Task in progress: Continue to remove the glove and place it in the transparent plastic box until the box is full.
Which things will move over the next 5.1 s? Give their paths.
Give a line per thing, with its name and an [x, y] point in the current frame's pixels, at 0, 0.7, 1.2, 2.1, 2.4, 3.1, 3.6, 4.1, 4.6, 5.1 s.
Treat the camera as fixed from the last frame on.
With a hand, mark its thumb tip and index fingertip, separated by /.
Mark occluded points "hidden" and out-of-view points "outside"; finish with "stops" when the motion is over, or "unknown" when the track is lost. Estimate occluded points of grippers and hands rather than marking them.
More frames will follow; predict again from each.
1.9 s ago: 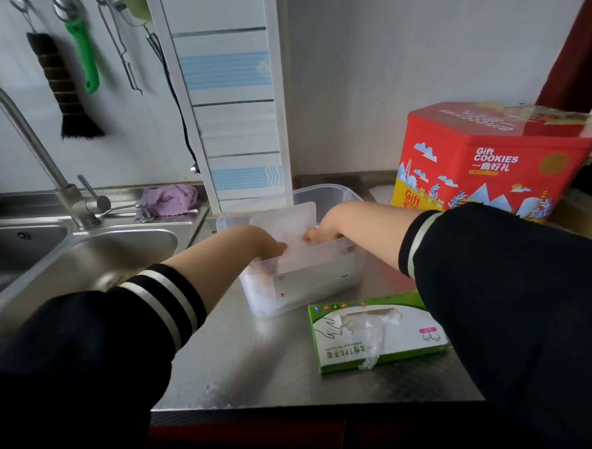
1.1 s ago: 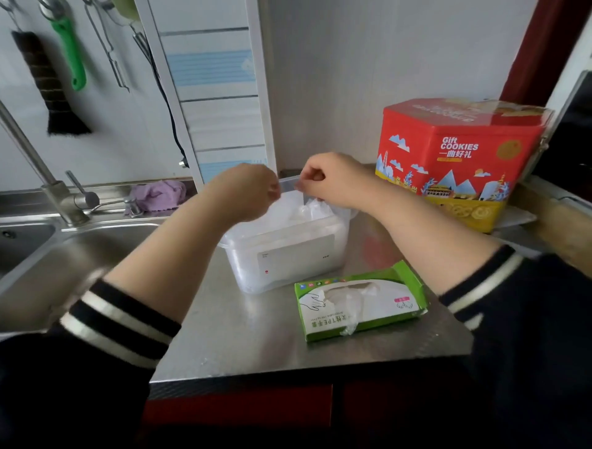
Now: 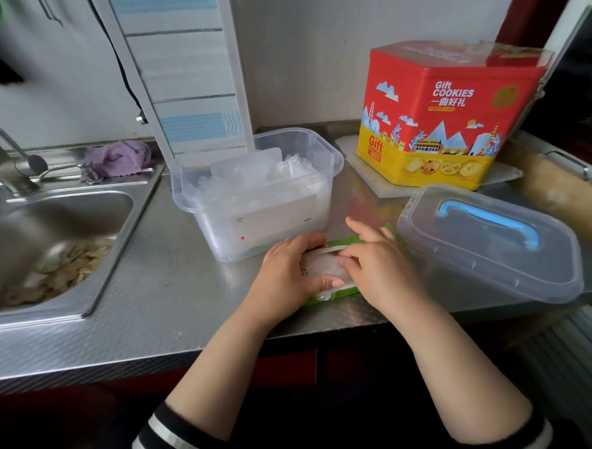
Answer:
clear plastic glove: hidden [332, 269] [331, 270] [339, 240] [352, 235] [319, 256] [295, 195] [274, 142] [269, 158] [265, 183]
left hand: [346, 279]/[326, 241] [344, 281]/[324, 239] [356, 291]/[328, 241] [299, 172]/[316, 183] [306, 179]/[356, 226] [326, 233]/[336, 148] [254, 183]/[260, 191] [225, 121]/[223, 143] [262, 177]/[253, 146] [255, 213]/[241, 216]
right hand: [342, 256]/[340, 262] [339, 254]/[344, 258] [342, 259]/[340, 265] [379, 187]/[364, 176] [400, 172]/[378, 167] [294, 211]/[289, 176] [324, 148]/[324, 136] [318, 100]/[330, 68] [314, 141]/[301, 132] [306, 181]/[301, 170]

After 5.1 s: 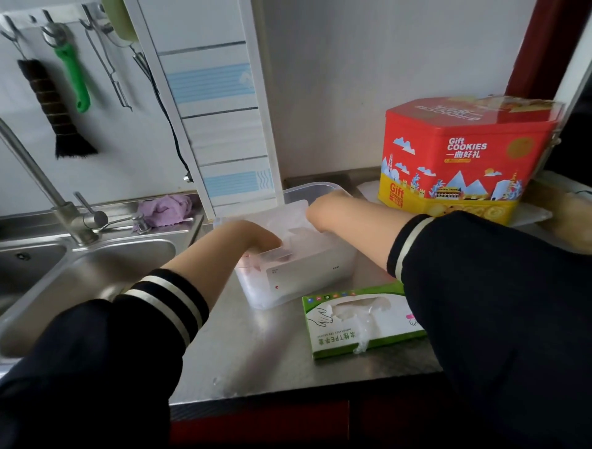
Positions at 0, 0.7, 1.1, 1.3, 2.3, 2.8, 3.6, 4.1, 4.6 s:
clear plastic glove: hidden hidden hidden [358, 311] [337, 248] [280, 209] [275, 225] [313, 217] [313, 217]
left hand: [286, 260]/[272, 262] [364, 299]/[364, 273] [378, 332]/[354, 271] [380, 333]/[357, 271] [325, 257]/[345, 230] [203, 140]/[248, 176] [232, 208]/[235, 192] [303, 226]/[303, 223] [377, 350]/[352, 272]
right hand: [332, 229]/[327, 218] [361, 303]/[368, 299] [363, 305]/[362, 308] [355, 298]/[364, 304] [393, 187]/[391, 173] [324, 169]/[319, 170] [300, 188]/[305, 194] [342, 244]/[355, 251] [363, 305]/[359, 302]

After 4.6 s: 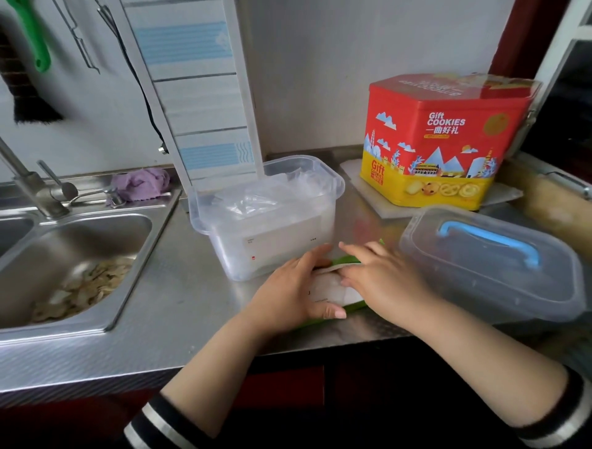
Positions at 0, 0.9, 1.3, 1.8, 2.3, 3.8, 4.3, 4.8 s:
clear plastic glove: hidden [320, 219] [280, 165] [258, 198] [264, 194] [264, 194] hidden hidden
clear plastic glove: hidden hidden hidden hidden hidden [332, 281] [318, 175] [263, 172]
left hand: [348, 316]/[328, 244] [282, 181]/[282, 177] [249, 163]/[239, 141] [205, 192]/[233, 172] [333, 250]/[332, 230] [349, 298]/[328, 252] [306, 250]/[310, 232] [226, 147]/[232, 148]
right hand: [338, 276]/[334, 275] [363, 145]/[355, 135] [312, 99]/[306, 99] [282, 185]/[281, 171] [333, 267]/[333, 263] [340, 269]/[342, 274] [364, 119]/[360, 115] [279, 135]/[281, 134]

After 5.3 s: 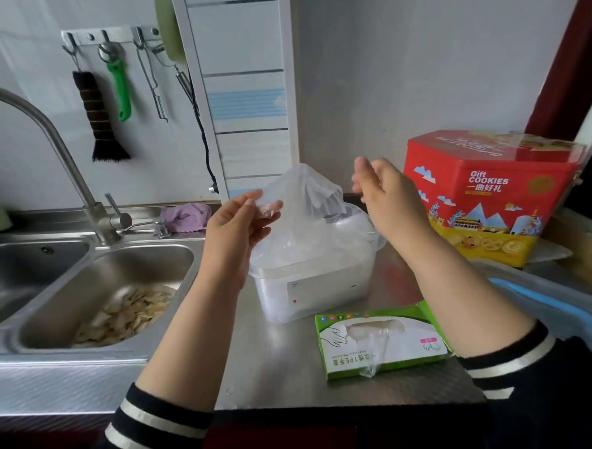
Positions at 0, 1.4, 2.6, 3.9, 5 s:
clear plastic glove: [301, 208] [292, 184] [314, 203] [334, 231] [341, 248]
left hand: [252, 202]/[261, 191] [228, 177]/[231, 166] [299, 205]/[298, 183] [291, 228]/[301, 227] [315, 232]/[325, 226]
right hand: [358, 156]/[355, 182] [350, 168]/[352, 152] [334, 214]/[345, 217] [362, 210]/[362, 235] [378, 243]/[380, 255]

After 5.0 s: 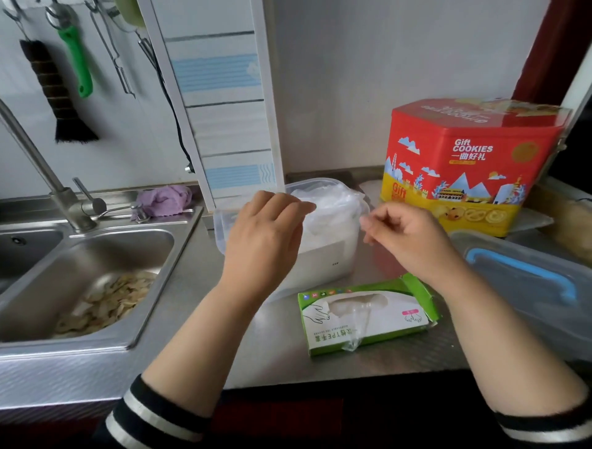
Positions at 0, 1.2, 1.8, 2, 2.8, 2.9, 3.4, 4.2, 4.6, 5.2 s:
clear plastic glove: hidden hidden hidden [348, 310] [381, 260] [382, 265] [354, 309] [299, 321] [321, 231] [287, 213]
left hand: [293, 209]/[304, 203] [371, 330]/[351, 280] [371, 329]/[350, 281] [372, 331]/[352, 282] [303, 236]/[352, 257] [328, 236]/[363, 256] [344, 226]/[345, 205] [276, 210]/[297, 238] [285, 239]/[277, 189] [242, 202]/[229, 177]
right hand: [359, 218]/[362, 231] [358, 298]/[361, 305] [357, 305]/[362, 322] [351, 295]/[352, 307] [438, 203]/[426, 200] [440, 203]/[431, 198] [382, 214]/[364, 225] [335, 272]/[321, 236] [349, 174]/[344, 167] [319, 194]/[321, 187]

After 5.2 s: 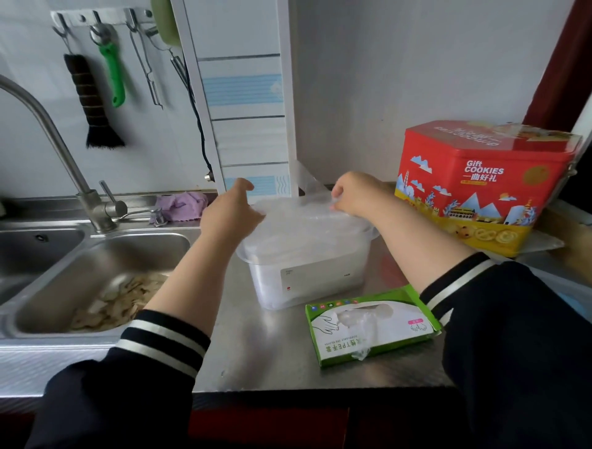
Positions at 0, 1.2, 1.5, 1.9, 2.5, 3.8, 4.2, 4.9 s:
clear plastic glove: hidden hidden [353, 318] [361, 306] [353, 283] [320, 196] [317, 209] [324, 169]
left hand: [258, 210]/[248, 186] [374, 337]/[354, 290] [373, 336]/[352, 290] [370, 335]/[356, 290] unknown
right hand: [333, 206]/[334, 199] [360, 312]/[363, 306] [357, 313]/[365, 317] [366, 268]/[366, 278] [415, 241]/[410, 242] [352, 166]/[368, 183] [354, 165]/[359, 182] [373, 128]/[355, 167]

